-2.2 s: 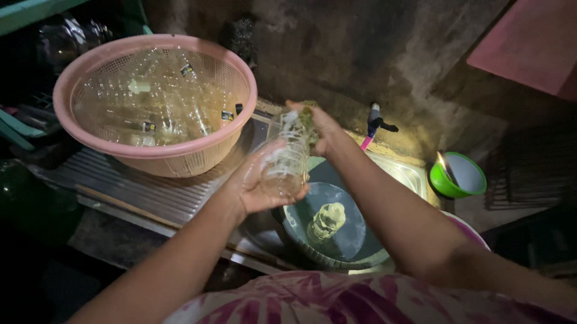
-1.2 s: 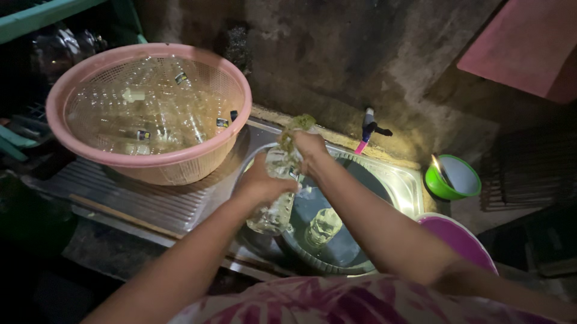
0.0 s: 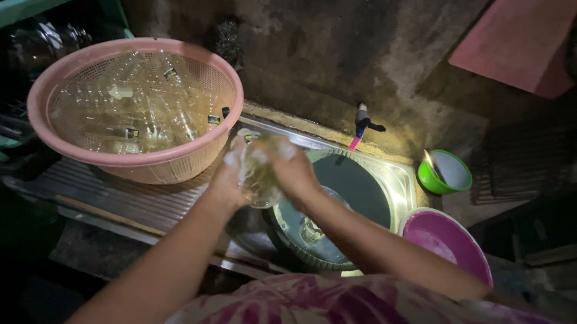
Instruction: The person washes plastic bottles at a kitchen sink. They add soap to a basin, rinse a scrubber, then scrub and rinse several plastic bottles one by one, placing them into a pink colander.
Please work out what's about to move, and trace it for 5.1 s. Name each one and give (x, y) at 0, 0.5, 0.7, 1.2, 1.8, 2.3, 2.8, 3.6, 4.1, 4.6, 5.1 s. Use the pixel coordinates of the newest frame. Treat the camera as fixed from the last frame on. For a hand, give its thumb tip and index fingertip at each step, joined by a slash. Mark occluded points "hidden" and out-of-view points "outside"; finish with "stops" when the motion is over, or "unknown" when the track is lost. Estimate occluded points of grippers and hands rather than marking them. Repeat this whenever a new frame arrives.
green scrubbing pad: (263, 160) (275, 143) (254, 154) (281, 126) (281, 125) (267, 149) (266, 155) (294, 128) (294, 124) (297, 120) (290, 125)
clear ribbed plastic bottle: (259, 176) (267, 175) (259, 182) (270, 194) (273, 195) (258, 170) (259, 162) (278, 174) (284, 181) (278, 184) (277, 193)
left hand: (244, 137)/(270, 145) (255, 139)/(277, 151) (256, 145)/(273, 156) (295, 182)/(277, 145) (297, 176)/(287, 155) (248, 136)/(260, 138) (253, 128)/(269, 134) (269, 134)/(287, 147) (276, 135)/(295, 150) (299, 159)/(298, 158) (295, 166)/(291, 160)
right hand: (259, 149)/(267, 138) (266, 137)/(268, 133) (246, 157)/(259, 140) (276, 131)/(278, 127) (281, 126)/(275, 123) (262, 144)/(266, 139) (265, 175)/(270, 150) (285, 117)/(282, 118) (283, 120)/(283, 125) (290, 121)/(285, 123) (278, 132)/(279, 127)

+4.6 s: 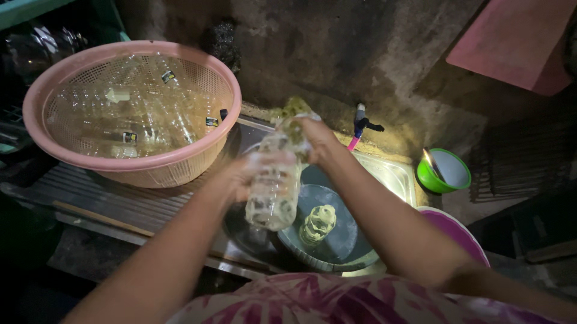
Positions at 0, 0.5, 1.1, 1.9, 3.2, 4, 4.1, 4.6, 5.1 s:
green scrubbing pad: (292, 120) (285, 125) (296, 129) (258, 165) (301, 128) (304, 170) (304, 168) (259, 150) (213, 155)
clear ribbed plastic bottle: (274, 184) (274, 193) (269, 192) (254, 175) (280, 194) (283, 207) stops
left hand: (295, 158)/(294, 158) (291, 165)/(287, 160) (279, 155)/(289, 163) (246, 145)/(262, 149) (301, 175)/(291, 162) (282, 178)/(279, 180) (279, 178)/(275, 178) (191, 124)/(189, 122) (162, 152)/(155, 154)
right hand: (285, 121)/(281, 123) (274, 132)/(275, 127) (279, 124)/(276, 128) (263, 174)/(257, 145) (282, 135)/(283, 134) (299, 183)/(308, 172) (298, 182)/(306, 174) (261, 119)/(247, 131) (206, 130)/(197, 141)

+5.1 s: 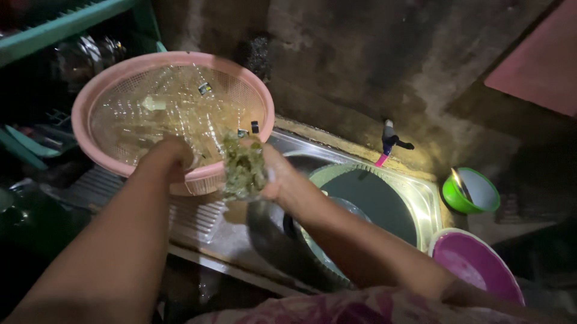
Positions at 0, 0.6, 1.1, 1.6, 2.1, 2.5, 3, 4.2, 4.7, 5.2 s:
green scrubbing pad: (243, 167) (251, 159) (238, 143) (188, 133) (177, 143) (180, 140) (236, 96) (305, 131) (301, 135) (276, 150)
clear ribbed plastic bottle with small label: hidden hidden hidden (170, 147) (168, 150) (170, 149) (224, 131) (293, 190) (275, 194) (278, 211)
left hand: (191, 159)/(184, 160) (194, 162)/(186, 161) (203, 164)/(195, 162) (146, 115)/(157, 125) (150, 125)/(162, 125) (153, 120)/(154, 125) (217, 85)/(192, 93) (271, 147)/(294, 162) (244, 136)/(255, 152) (302, 199)/(288, 183)
right hand: (238, 142)/(229, 152) (250, 134)/(240, 141) (239, 118)/(226, 126) (180, 110)/(173, 124) (167, 123)/(172, 137) (172, 114)/(171, 129) (231, 91)/(230, 97) (294, 132)/(292, 136) (290, 136)/(281, 139) (276, 158)/(278, 156)

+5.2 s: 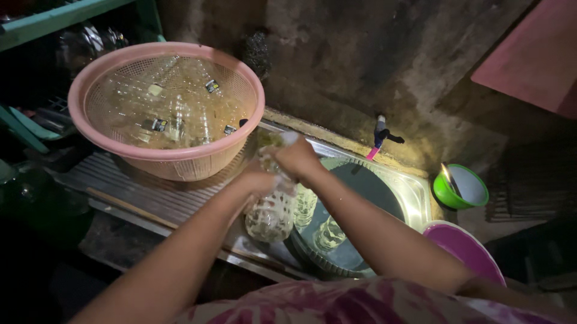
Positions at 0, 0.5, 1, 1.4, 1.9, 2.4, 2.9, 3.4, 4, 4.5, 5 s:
green scrubbing pad: (271, 143) (283, 138) (313, 100) (324, 88) (315, 106) (314, 94) (310, 96) (308, 100) (322, 85) (330, 86) (331, 88)
clear ribbed plastic bottle with small label: (270, 202) (276, 205) (294, 171) (301, 142) (286, 136) (296, 145) (298, 150) (306, 169) (311, 155) stops
left hand: (294, 191)/(282, 176) (301, 191)/(278, 166) (325, 157)/(294, 130) (304, 93)/(290, 100) (286, 94)/(261, 96) (280, 94)/(288, 95) (278, 106)/(281, 112) (293, 115)/(303, 121) (318, 134)/(327, 132) (325, 152)/(317, 130) (323, 150)/(315, 129)
right hand: (271, 151)/(273, 149) (284, 144)/(285, 143) (313, 109)/(311, 107) (313, 88)/(317, 88) (306, 100)/(304, 105) (300, 93)/(298, 97) (300, 89)/(296, 96) (301, 94)/(298, 96) (318, 87)/(315, 88) (324, 88)/(326, 83) (331, 88)/(327, 86)

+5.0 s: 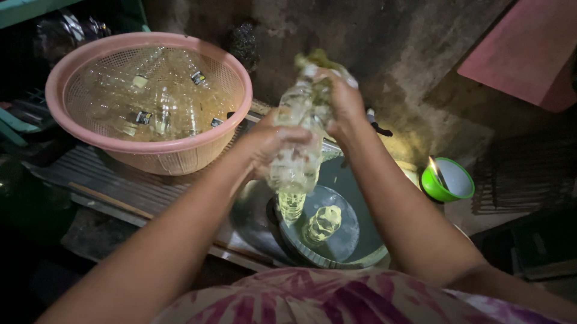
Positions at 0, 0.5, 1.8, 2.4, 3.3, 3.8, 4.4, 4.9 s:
green scrubbing pad: (318, 74) (264, 105) (271, 97) (298, 96) (318, 125) (354, 132) (372, 127) (382, 146)
clear ribbed plastic bottle with small label: (298, 141) (272, 143) (275, 138) (295, 141) (304, 147) (336, 174) (348, 187) (351, 194)
left hand: (311, 136)/(303, 116) (258, 102)/(286, 110) (265, 104)/(289, 110) (286, 107)/(307, 116) (311, 128)/(314, 130) (341, 152)/(352, 162) (375, 180)/(367, 174) (371, 199)/(365, 185)
right hand: (318, 74)/(314, 72) (258, 113)/(271, 94) (263, 95)/(272, 89) (293, 94)/(302, 88) (313, 135)/(324, 123) (341, 122)/(342, 125) (363, 126)/(355, 129) (368, 143)/(368, 142)

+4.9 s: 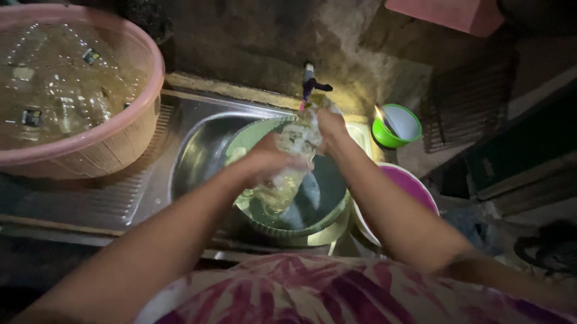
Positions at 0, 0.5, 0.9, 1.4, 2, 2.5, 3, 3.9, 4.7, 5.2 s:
green scrubbing pad: (316, 110) (314, 109) (272, 126) (270, 131) (271, 120) (274, 119) (313, 123) (311, 127) (274, 151) (275, 153)
clear ribbed plastic bottle with small label: (287, 167) (293, 167) (270, 157) (270, 161) (271, 150) (274, 150) (297, 169) (288, 176) (274, 200) (269, 198)
left hand: (306, 169)/(301, 155) (305, 145)/(307, 151) (271, 120)/(290, 133) (270, 123)/(292, 136) (267, 109)/(292, 112) (272, 120)/(289, 136) (299, 158)/(308, 170) (299, 152)/(299, 161) (278, 174)/(277, 171) (268, 174)/(272, 173)
right hand: (302, 109)/(301, 108) (301, 108)/(302, 108) (264, 127)/(276, 121) (270, 138)/(281, 127) (268, 135)/(280, 110) (280, 125)/(284, 114) (297, 117)/(298, 116) (295, 122)/(290, 124) (275, 171)/(274, 153) (270, 165)/(275, 152)

